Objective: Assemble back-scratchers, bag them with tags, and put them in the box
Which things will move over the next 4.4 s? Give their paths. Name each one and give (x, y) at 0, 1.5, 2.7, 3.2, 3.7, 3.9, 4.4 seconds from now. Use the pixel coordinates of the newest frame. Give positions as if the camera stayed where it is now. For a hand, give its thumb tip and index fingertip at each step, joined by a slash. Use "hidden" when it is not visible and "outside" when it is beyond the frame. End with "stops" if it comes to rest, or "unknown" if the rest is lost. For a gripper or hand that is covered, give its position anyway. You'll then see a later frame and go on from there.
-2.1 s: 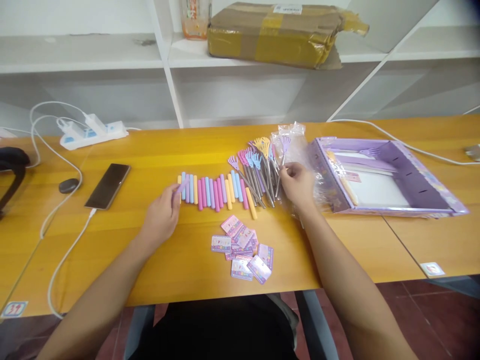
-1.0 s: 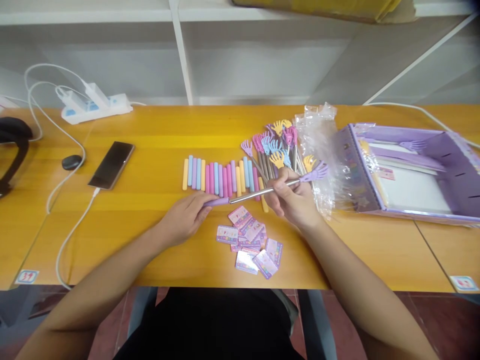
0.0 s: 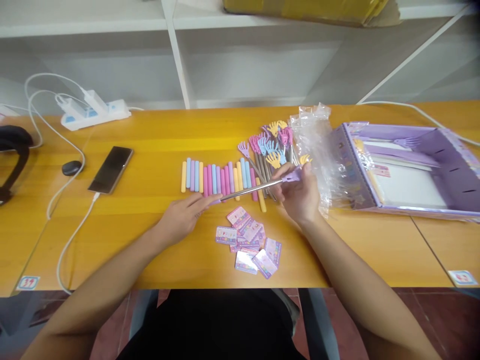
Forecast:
purple handle grip: (210, 202) (213, 211) (216, 219) (217, 219) (217, 221) (217, 217) (208, 202)
telescopic metal rod with purple claw: (261, 186) (254, 199) (253, 206) (252, 208) (252, 210) (251, 205) (239, 192)
left hand: (202, 207)/(218, 197) (210, 216)/(224, 205) (218, 224)/(227, 212) (220, 225)/(229, 214) (220, 226)/(229, 215) (218, 222)/(228, 210) (209, 204)/(219, 198)
right hand: (306, 160)/(274, 181) (283, 177)/(254, 199) (263, 193)/(241, 222) (258, 197)/(242, 229) (254, 200)/(236, 227) (250, 201)/(224, 209) (260, 192)/(240, 190)

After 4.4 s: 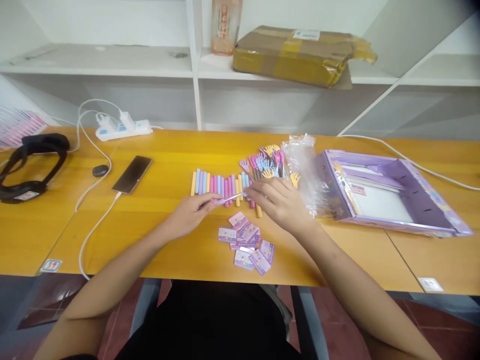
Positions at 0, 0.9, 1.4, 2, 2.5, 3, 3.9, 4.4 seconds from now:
purple handle grip: (216, 202) (152, 196) (156, 208) (217, 220) (215, 218) (215, 221) (216, 226) (214, 233)
telescopic metal rod with purple claw: (241, 195) (267, 200) (271, 211) (237, 219) (236, 219) (254, 214) (245, 227) (237, 232)
left hand: (217, 203)/(225, 200) (156, 197)/(157, 194) (155, 212)/(159, 207) (214, 223)/(221, 220) (213, 221)/(213, 219) unknown
right hand: (258, 196)/(242, 193) (370, 199)/(366, 203) (371, 213)/(373, 215) (249, 218)/(246, 220) (250, 221)/(244, 220) (354, 221)/(350, 221) (271, 228)/(266, 228) (250, 231)/(247, 235)

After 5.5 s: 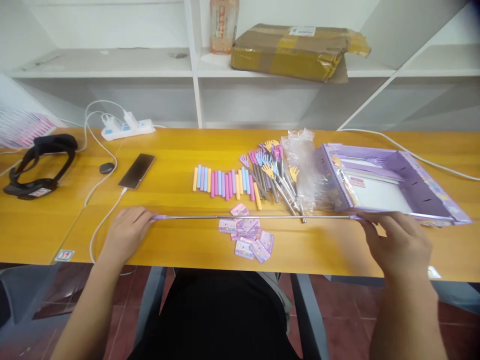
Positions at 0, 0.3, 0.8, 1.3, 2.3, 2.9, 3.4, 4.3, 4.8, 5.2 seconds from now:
purple handle grip: (155, 218) (155, 217) (218, 222) (215, 226) (222, 196) (216, 197) (216, 193) (220, 202) (217, 195) (242, 194)
telescopic metal rod with purple claw: (263, 217) (262, 218) (256, 220) (240, 227) (247, 179) (237, 178) (233, 176) (243, 181) (236, 175) (264, 170)
clear plastic bag: hidden hidden hidden hidden hidden (301, 170) (308, 157) (208, 190) (207, 192) (201, 182)
left hand: (156, 218)/(153, 220) (155, 219)/(155, 216) (208, 224)/(209, 225) (210, 225)/(214, 224) (225, 194)/(225, 198) (219, 196)/(221, 200) (217, 194)/(219, 193) (227, 207)/(232, 200) (216, 195)/(218, 205) (213, 191)/(217, 202)
right hand: (358, 215)/(359, 217) (357, 218)/(359, 217) (292, 217)/(285, 221) (257, 225)/(252, 234) (299, 174)/(316, 173) (300, 167)/(316, 166) (310, 167)/(313, 168) (236, 201)/(225, 198) (242, 185)/(240, 189) (257, 174)/(252, 184)

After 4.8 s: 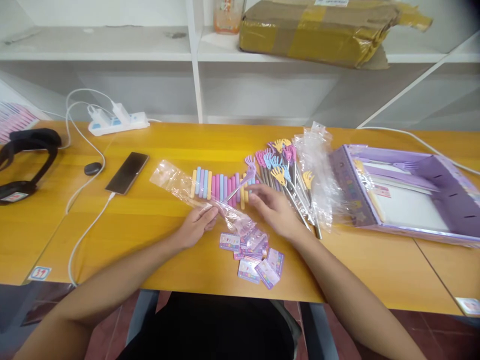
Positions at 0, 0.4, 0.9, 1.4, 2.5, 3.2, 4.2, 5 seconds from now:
purple handle grip: (219, 207) (248, 209) (256, 209) (256, 209) (236, 201) (233, 209) (220, 217) (215, 208)
telescopic metal rod with purple claw: (242, 183) (277, 180) (235, 200) (235, 198) (204, 189) (199, 190) (190, 181) (192, 173)
clear plastic bag: (206, 203) (199, 191) (176, 181) (180, 181) (183, 179) (189, 181) (197, 187) (199, 186)
left hand: (218, 207)/(220, 218) (214, 204)/(218, 214) (184, 177)/(193, 187) (186, 178)/(193, 190) (188, 178)/(185, 176) (201, 186)/(198, 186) (222, 213)/(221, 209) (223, 213)/(222, 207)
right hand: (249, 197)/(246, 200) (269, 185)/(261, 195) (245, 207)/(238, 209) (245, 205)/(240, 207) (245, 210)/(237, 208) (237, 217)/(226, 204) (227, 235)/(237, 216) (232, 231)/(226, 228)

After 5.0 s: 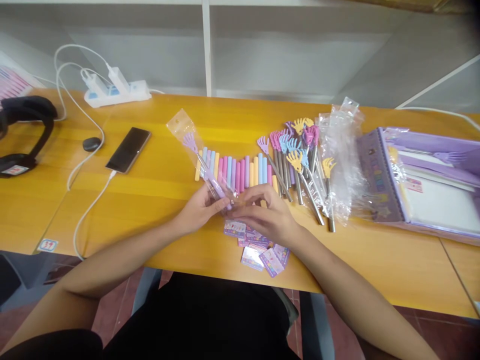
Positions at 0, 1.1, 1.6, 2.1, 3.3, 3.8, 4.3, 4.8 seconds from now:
purple handle grip: (221, 193) (229, 202) (224, 265) (223, 278) (219, 292) (218, 293) (218, 295) (218, 298)
telescopic metal rod with purple claw: (196, 152) (208, 156) (218, 217) (225, 232) (225, 245) (226, 246) (227, 249) (229, 252)
clear plastic bag: (204, 168) (211, 163) (226, 248) (227, 258) (225, 270) (225, 269) (224, 270) (225, 274)
pink and purple paper tag: (250, 211) (250, 211) (250, 211) (250, 211) (252, 210) (256, 196) (241, 197) (236, 205)
left hand: (230, 199)/(228, 192) (235, 213)/(233, 206) (218, 184)/(215, 189) (221, 188)/(225, 192) (228, 197)/(229, 207) (227, 196)/(230, 207) (234, 215)/(234, 210) (234, 217)/(238, 212)
right hand: (238, 218)/(232, 215) (237, 208)/(238, 200) (241, 267)/(245, 265) (251, 216)/(253, 205) (245, 224)/(260, 209) (258, 198)/(258, 196) (249, 201)/(251, 193) (248, 208)/(238, 201)

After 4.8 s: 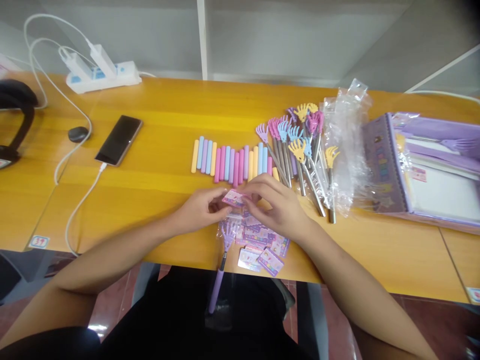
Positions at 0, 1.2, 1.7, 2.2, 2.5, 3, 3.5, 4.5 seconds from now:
pink and purple paper tag: (234, 198) (236, 201) (239, 201) (240, 208) (238, 205) (238, 210) (238, 211) hidden
left hand: (232, 210)/(236, 205) (234, 208)/(236, 201) (233, 212)/(241, 195) (234, 214)/(240, 205) (233, 213)/(232, 184) (236, 215)/(237, 208) (235, 220)/(231, 219) unknown
right hand: (247, 200)/(237, 193) (245, 205)/(232, 198) (258, 199)/(236, 191) (255, 204)/(233, 192) (252, 202)/(234, 193) (244, 207)/(229, 204) (235, 221)/(225, 193) (434, 138)/(422, 141)

